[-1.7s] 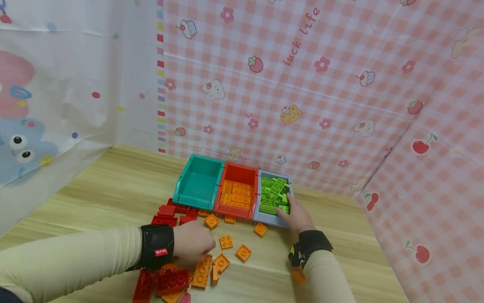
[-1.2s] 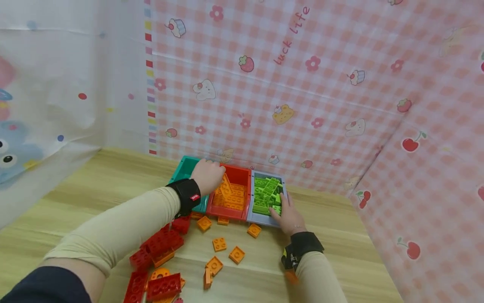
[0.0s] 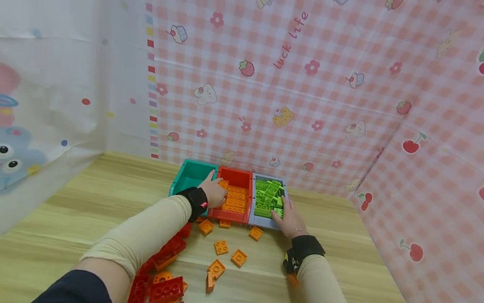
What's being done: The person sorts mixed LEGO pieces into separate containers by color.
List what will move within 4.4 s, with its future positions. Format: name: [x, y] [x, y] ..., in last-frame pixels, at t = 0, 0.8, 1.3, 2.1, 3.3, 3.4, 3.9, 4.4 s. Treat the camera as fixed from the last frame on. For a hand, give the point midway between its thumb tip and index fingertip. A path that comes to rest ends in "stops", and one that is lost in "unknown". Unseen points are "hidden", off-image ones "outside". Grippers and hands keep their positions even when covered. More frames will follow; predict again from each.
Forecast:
long red brick: [166, 290] [166, 290] [182, 267] [202, 235] [204, 248] stops
flat orange brick: outside outside [174, 297] [209, 233] hidden hidden [241, 186] [241, 189]
left hand: [226, 195] [194, 263] [188, 287] [211, 231] [234, 187] [232, 189] [234, 187] [238, 187]

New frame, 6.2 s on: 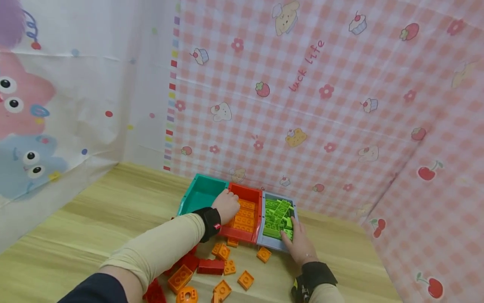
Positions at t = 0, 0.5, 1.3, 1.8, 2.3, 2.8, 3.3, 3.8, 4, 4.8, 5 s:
rectangular orange brick: [180, 279] [180, 279] [234, 233] [239, 229] [242, 226] [245, 224] stops
small orange brick: hidden outside outside outside outside hidden hidden hidden [237, 221] stops
square orange plate: [216, 299] [216, 299] [216, 299] [216, 299] [216, 299] [216, 299] [216, 299] [216, 299] [216, 299] [216, 299] outside
left hand: [232, 207] [213, 246] [229, 234] [242, 222] [254, 236] outside [263, 296] [239, 212] [239, 217] outside outside

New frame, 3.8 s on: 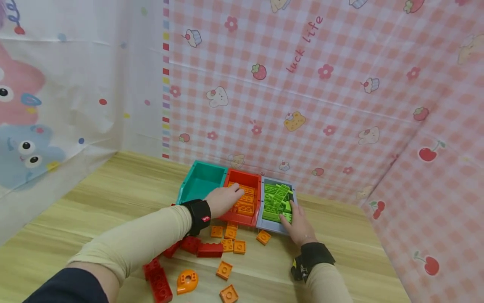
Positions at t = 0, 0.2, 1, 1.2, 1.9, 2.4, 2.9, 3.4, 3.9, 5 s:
rounded orange piece: [187, 281] [187, 281] [187, 281] [187, 281] [187, 281] [187, 281] [188, 282] [193, 278] hidden [232, 201]
square orange plate: [229, 295] [229, 295] [229, 295] outside [230, 208] [231, 187] stops
left hand: [238, 197] [239, 202] [228, 288] [232, 285] [231, 191] [228, 198] [195, 277] [198, 275] unknown

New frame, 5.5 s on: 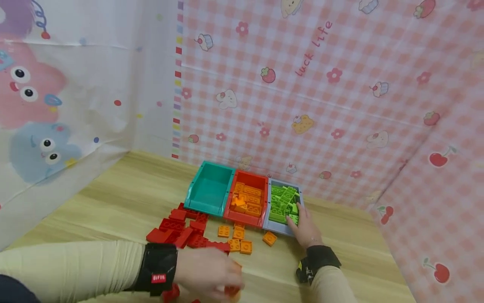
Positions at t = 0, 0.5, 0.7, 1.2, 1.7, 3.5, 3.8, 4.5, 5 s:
square orange plate: [224, 231] [224, 231] [224, 231] [224, 231] [233, 234] hidden hidden hidden hidden
round orange piece: [233, 291] [237, 233] [238, 216] [240, 185] stops
left hand: [236, 281] [246, 184] [243, 187] [238, 222] [235, 229] [260, 253] [280, 273] [246, 189] [249, 193]

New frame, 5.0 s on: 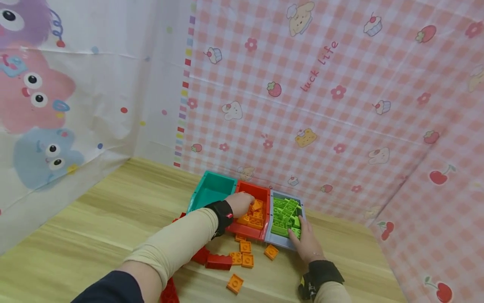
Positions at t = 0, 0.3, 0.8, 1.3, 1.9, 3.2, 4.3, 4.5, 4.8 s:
square orange plate: [247, 260] [247, 260] [247, 260] [247, 260] [246, 260] [256, 201] [256, 206] [256, 206] hidden
square orange plate: [271, 252] [271, 252] [271, 252] [271, 252] [271, 252] [271, 252] [262, 247] [267, 214] [253, 195]
right hand: [290, 219] [291, 218] [291, 218] [291, 215] [244, 260] [255, 203] [262, 243] [259, 214] [252, 198]

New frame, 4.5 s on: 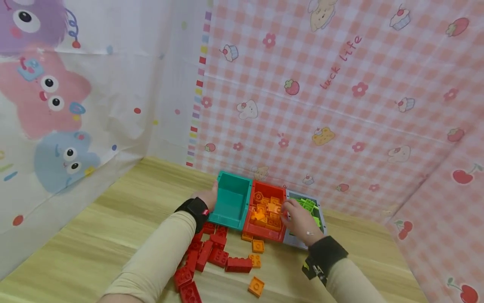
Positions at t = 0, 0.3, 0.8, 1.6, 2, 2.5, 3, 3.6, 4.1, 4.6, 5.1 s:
square orange plate: [256, 287] [256, 287] [256, 287] [256, 287] [256, 287] [256, 287] [256, 287] [256, 287] [256, 287] [256, 286] [264, 254]
studded square orange plate: [255, 261] [255, 261] [255, 261] [255, 261] [255, 261] [255, 261] [255, 260] [271, 209] [266, 210] [274, 214] [274, 214]
square orange plate: [285, 215] [268, 196] [270, 198] [273, 202] [273, 202] [273, 202] [273, 202] hidden hidden hidden hidden
square orange plate: [258, 246] [258, 246] [258, 246] [257, 246] [259, 233] [278, 217] [274, 223] stops
right hand: [276, 215] [268, 199] [263, 199] [257, 249] [260, 236] [273, 214] [252, 257] [265, 211] [264, 211] [257, 269] [260, 249]

